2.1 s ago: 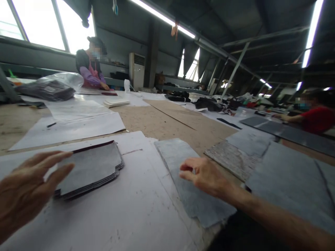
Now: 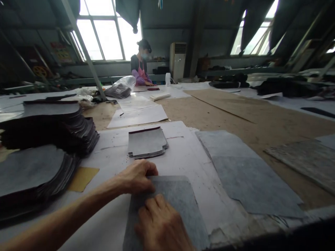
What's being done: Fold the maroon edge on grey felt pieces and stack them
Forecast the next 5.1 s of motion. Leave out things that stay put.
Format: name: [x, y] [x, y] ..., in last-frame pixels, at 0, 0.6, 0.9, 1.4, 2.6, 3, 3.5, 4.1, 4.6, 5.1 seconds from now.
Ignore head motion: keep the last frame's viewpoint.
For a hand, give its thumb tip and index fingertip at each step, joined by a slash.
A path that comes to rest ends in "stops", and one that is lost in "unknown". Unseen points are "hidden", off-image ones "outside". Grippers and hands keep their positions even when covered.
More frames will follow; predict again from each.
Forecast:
grey felt piece with maroon back: [167, 215] [165, 212] [163, 210] [164, 208] [172, 212] [175, 206] [176, 205] [176, 207] [174, 208] [167, 206]
left hand: [153, 189]/[158, 183] [155, 182]/[164, 176] [159, 176]/[168, 179] [158, 182]/[168, 183] [174, 182]/[181, 186] [171, 183]/[189, 182] [168, 189]/[191, 179] [168, 193]/[191, 180] [167, 184]/[182, 179] [159, 181]/[171, 179]
right hand: [145, 214]/[143, 224] [179, 183]/[174, 178] [180, 180]/[175, 175] [182, 180]/[176, 181] [182, 186]/[179, 187] [207, 196]/[194, 188] [208, 197]/[192, 184] [210, 190]/[197, 178] [207, 195]/[190, 184] [203, 194]/[184, 183]

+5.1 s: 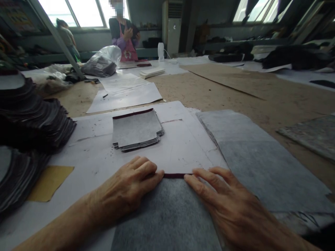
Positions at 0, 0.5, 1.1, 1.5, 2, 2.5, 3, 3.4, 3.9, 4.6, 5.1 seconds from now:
grey felt piece with maroon back: [165, 220] [163, 219] [160, 219] [156, 218] [154, 222] [150, 218] [150, 216] [149, 213] [146, 218] [147, 187] [145, 174]
left hand: [152, 180]/[169, 175] [155, 182]/[164, 182] [134, 177]/[149, 180] [138, 184]/[149, 184] [125, 181]/[142, 180] [123, 186]/[138, 185] [104, 203]/[119, 207] [102, 203]/[114, 209] [104, 202]/[115, 209] [136, 179]/[138, 186] [117, 162]/[114, 172]
right hand: [214, 196]/[187, 181] [186, 176]/[172, 171] [174, 187]/[159, 176] [162, 182]/[152, 179] [158, 185]/[147, 182] [152, 187]/[142, 186] [148, 187]/[132, 178] [147, 185]/[126, 175] [147, 182]/[122, 176] [154, 172]/[152, 176] [169, 156]/[174, 166]

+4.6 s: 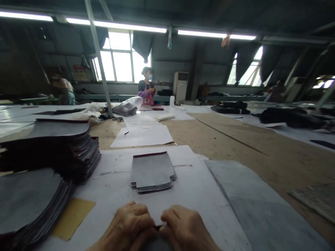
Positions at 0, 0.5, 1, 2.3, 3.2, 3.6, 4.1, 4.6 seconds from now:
grey felt piece with maroon back: [159, 243] [160, 224] [154, 180] [151, 171] stops
grey felt piece with maroon back: [251, 206] [251, 206] [251, 206] [251, 206] [294, 229] [244, 249] outside outside
left hand: [153, 229]/[152, 239] [139, 206]/[133, 217] [140, 155]/[136, 161] [201, 248]/[202, 235] [252, 239]/[252, 227] [249, 236]/[243, 217] [167, 235]/[166, 226] [152, 231]/[159, 223]
right hand: [168, 224]/[165, 229] [184, 207]/[188, 219] [166, 152]/[171, 157] outside/[272, 242] [298, 208]/[292, 220] unknown

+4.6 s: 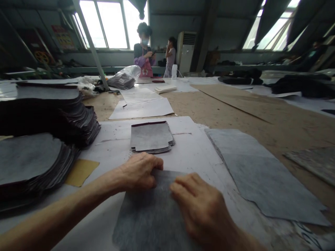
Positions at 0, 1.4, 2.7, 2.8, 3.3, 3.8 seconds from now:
grey felt piece with maroon back: [160, 213] [159, 202] [155, 200] [154, 201] [152, 200] [146, 194]
left hand: [151, 181]/[158, 176] [160, 177]/[170, 175] [150, 168]/[157, 171] [147, 168]/[154, 174] [141, 173]/[154, 174] [135, 167]/[145, 169]
right hand: [178, 193]/[169, 195] [190, 180]/[183, 181] [178, 180]/[168, 178] [178, 179]/[166, 173] [173, 181]/[163, 180] [161, 180]/[150, 175]

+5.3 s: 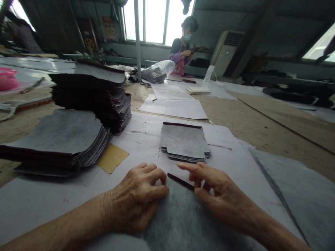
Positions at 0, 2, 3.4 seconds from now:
grey felt piece with maroon back: [188, 220] [195, 186] [177, 143]
left hand: [154, 200]/[170, 197] [172, 154]/[168, 161] [187, 141]/[185, 135]
right hand: [202, 189]/[179, 173] [249, 168]/[257, 178] [249, 146]/[248, 149]

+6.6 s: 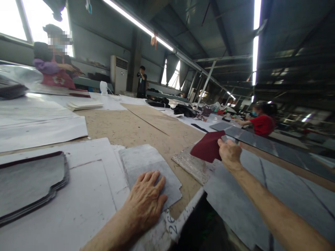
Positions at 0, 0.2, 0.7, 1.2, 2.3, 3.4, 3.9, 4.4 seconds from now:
grey felt piece with maroon back: [208, 146] [215, 130] hidden hidden hidden hidden hidden hidden
left hand: [165, 194]/[168, 180] [169, 196]/[168, 177] outside outside outside outside unknown
right hand: [222, 135]/[223, 137] [218, 126]/[220, 131] unknown

